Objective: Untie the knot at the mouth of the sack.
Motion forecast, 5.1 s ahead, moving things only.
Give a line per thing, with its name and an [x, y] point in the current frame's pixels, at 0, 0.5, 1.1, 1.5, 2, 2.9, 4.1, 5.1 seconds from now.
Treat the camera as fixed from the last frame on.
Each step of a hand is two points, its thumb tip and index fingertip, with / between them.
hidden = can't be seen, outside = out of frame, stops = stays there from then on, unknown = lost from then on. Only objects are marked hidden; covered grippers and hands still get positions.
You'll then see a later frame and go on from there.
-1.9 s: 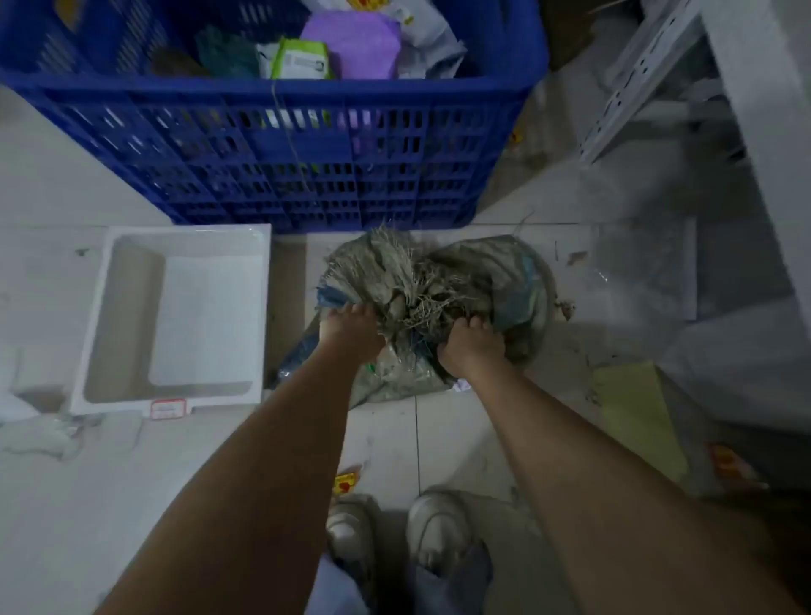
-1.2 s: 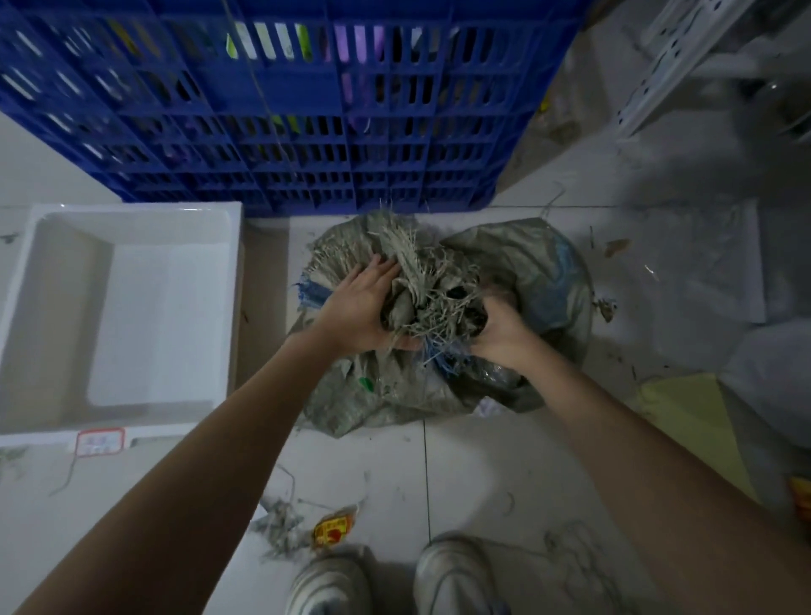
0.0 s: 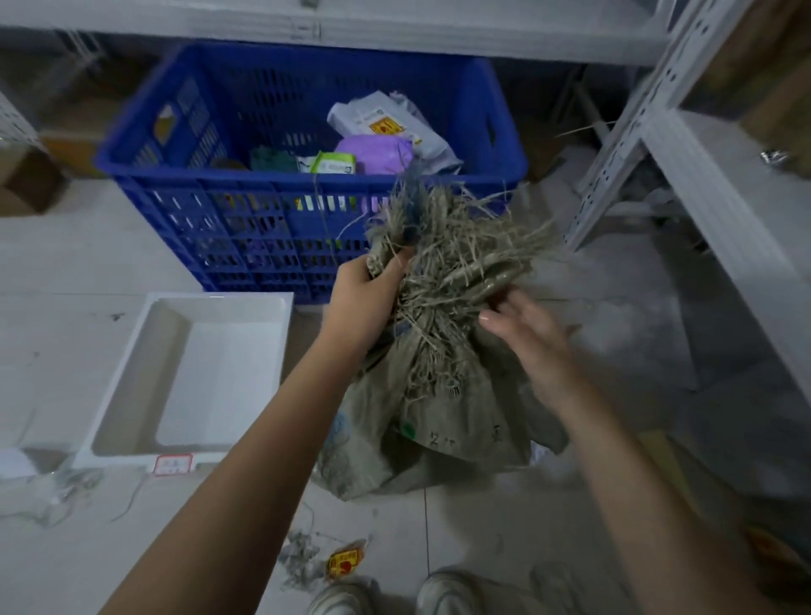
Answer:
gray-green woven sack: [437, 361] [450, 351] [447, 376] [449, 376] [443, 380] [437, 387] [436, 396] [443, 394]
thin tie string: hidden hidden hidden [451, 281] [444, 291] [444, 302] [438, 308] [444, 305]
left hand: [409, 245]/[386, 286] [468, 285]/[431, 260] [472, 277]/[460, 315] [440, 272]/[466, 279] [363, 244]/[344, 249] [394, 279]/[395, 270] [436, 304]/[440, 291] [438, 298]/[440, 295]
right hand: [470, 315]/[471, 291] [473, 260]/[487, 248] [517, 273]/[537, 262] [457, 286]/[475, 253] [459, 292]/[472, 267] [459, 304]/[479, 285] [444, 308]/[442, 287] [452, 304]/[447, 303]

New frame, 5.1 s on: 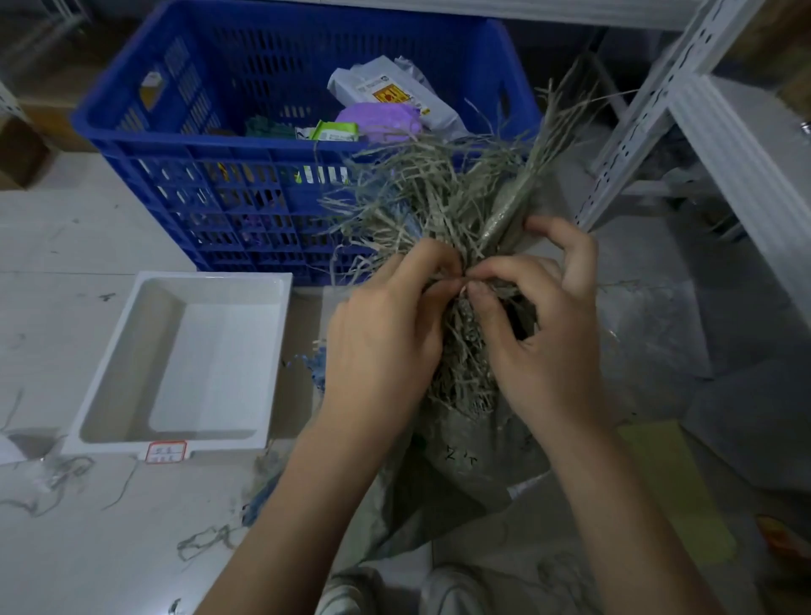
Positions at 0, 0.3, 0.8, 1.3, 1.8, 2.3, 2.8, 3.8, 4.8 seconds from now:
gray-green woven sack: [456, 380] [457, 375] [454, 377] [439, 376] [450, 311] [411, 375] [404, 388] [416, 408] [416, 408]
thin tie string: [464, 281] [461, 277] [457, 277] [430, 266] [426, 177] [405, 290] [388, 290] [206, 355] [202, 408]
left hand: [459, 273]/[460, 270] [441, 277]/[447, 279] [438, 271]/[441, 278] [435, 266]/[435, 288] [415, 186]/[416, 207] [404, 292]/[399, 299] [387, 285]/[392, 272] [191, 348]/[194, 352] [158, 388]/[169, 389]
right hand: [473, 280]/[466, 280] [478, 279]/[478, 276] [476, 282]/[478, 278] [431, 315]/[496, 241] [479, 203]/[556, 152] [412, 305]/[422, 285] [380, 313]/[386, 271] [224, 348]/[215, 349] [210, 402]/[202, 394]

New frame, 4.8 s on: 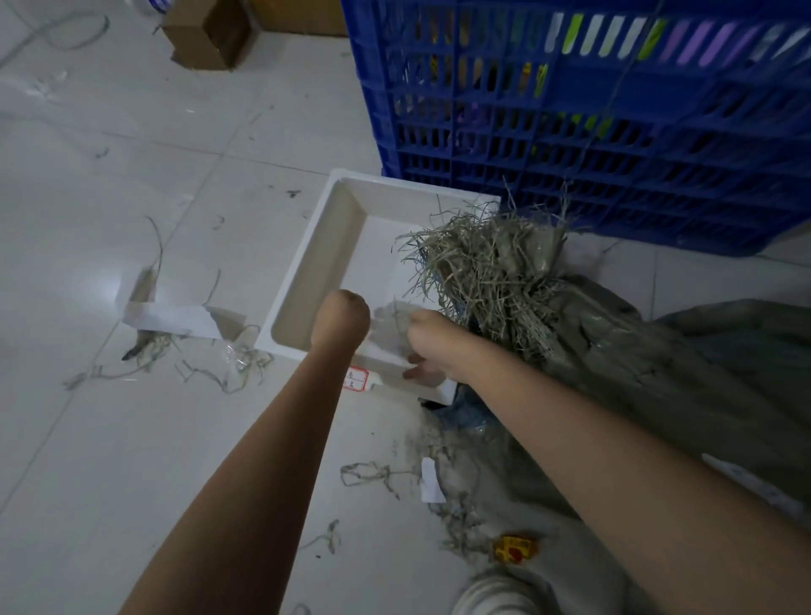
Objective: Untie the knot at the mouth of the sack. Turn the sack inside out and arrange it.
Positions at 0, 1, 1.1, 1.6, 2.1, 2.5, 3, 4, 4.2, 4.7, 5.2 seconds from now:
gray-green woven sack: [596, 393] [578, 378] [595, 370] [806, 230] [671, 385] [656, 426] [653, 425] [681, 359] [678, 377] [654, 429] [619, 427]
thin tie string: [387, 337] [372, 346] stops
left hand: [345, 303]/[359, 308] [582, 264]/[558, 261] [646, 246]/[616, 227] unknown
right hand: [400, 335]/[387, 322] [590, 235]/[610, 233] [677, 217]/[688, 205] unknown

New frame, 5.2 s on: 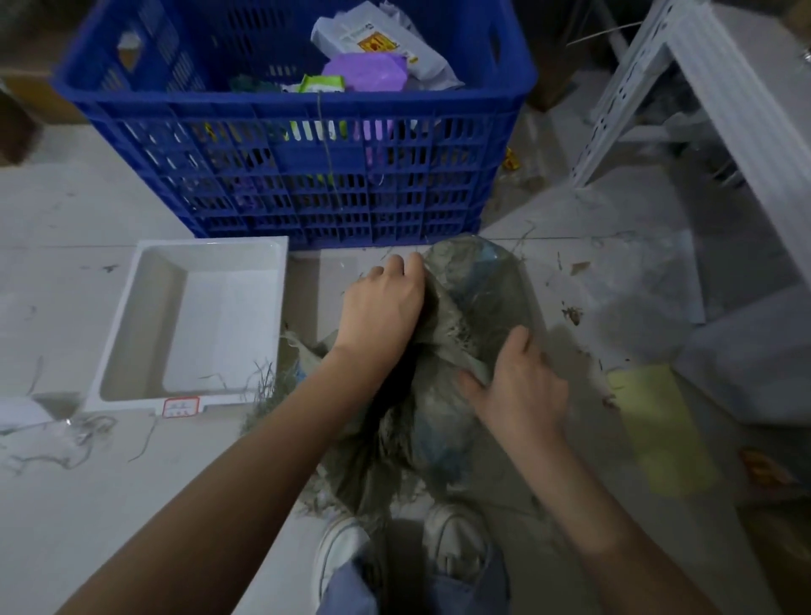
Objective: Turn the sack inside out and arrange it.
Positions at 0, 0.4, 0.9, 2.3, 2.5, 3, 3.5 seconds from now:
gray-green woven sack: [424, 380] [443, 383] [452, 425] [439, 409] [443, 376] [456, 390] [468, 401]
left hand: [381, 312]/[390, 293] [399, 282]/[387, 294] [367, 286]/[385, 307] [290, 362]/[304, 358] [303, 313]/[304, 318] unknown
right hand: [458, 370]/[510, 348] [596, 325]/[562, 305] [564, 314]/[560, 327] [565, 369]/[550, 351] [588, 311]/[598, 335] unknown

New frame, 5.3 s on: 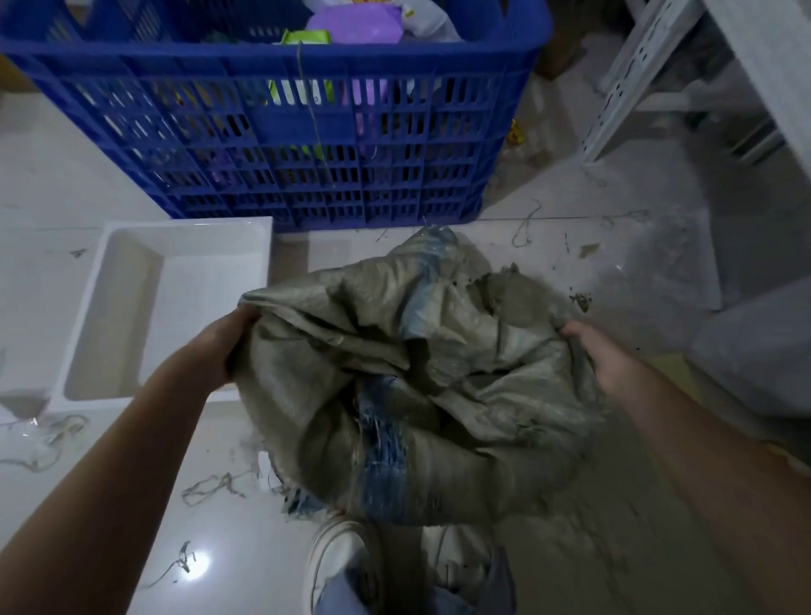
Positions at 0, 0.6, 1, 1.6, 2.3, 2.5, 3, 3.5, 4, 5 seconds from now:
gray-green woven sack: [418, 380] [418, 371] [413, 378] [409, 381] [417, 389] [424, 365] [433, 349] [426, 349] [408, 347] [439, 341]
left hand: [263, 304]/[277, 322] [385, 331]/[357, 245] [324, 316]/[327, 294] [331, 256]/[333, 255] [447, 425]/[428, 387] [419, 424]/[415, 375] [426, 341]/[440, 315] [379, 311]/[390, 272] [373, 411]/[379, 342] [380, 355]/[371, 309]
right hand: [551, 327]/[536, 340] [449, 350]/[507, 283] [521, 324]/[516, 315] [539, 286]/[530, 287] [444, 364]/[422, 320] [465, 330]/[473, 264] [417, 386]/[425, 366] [418, 397]/[429, 396] [437, 327]/[426, 269] [454, 372]/[474, 338]

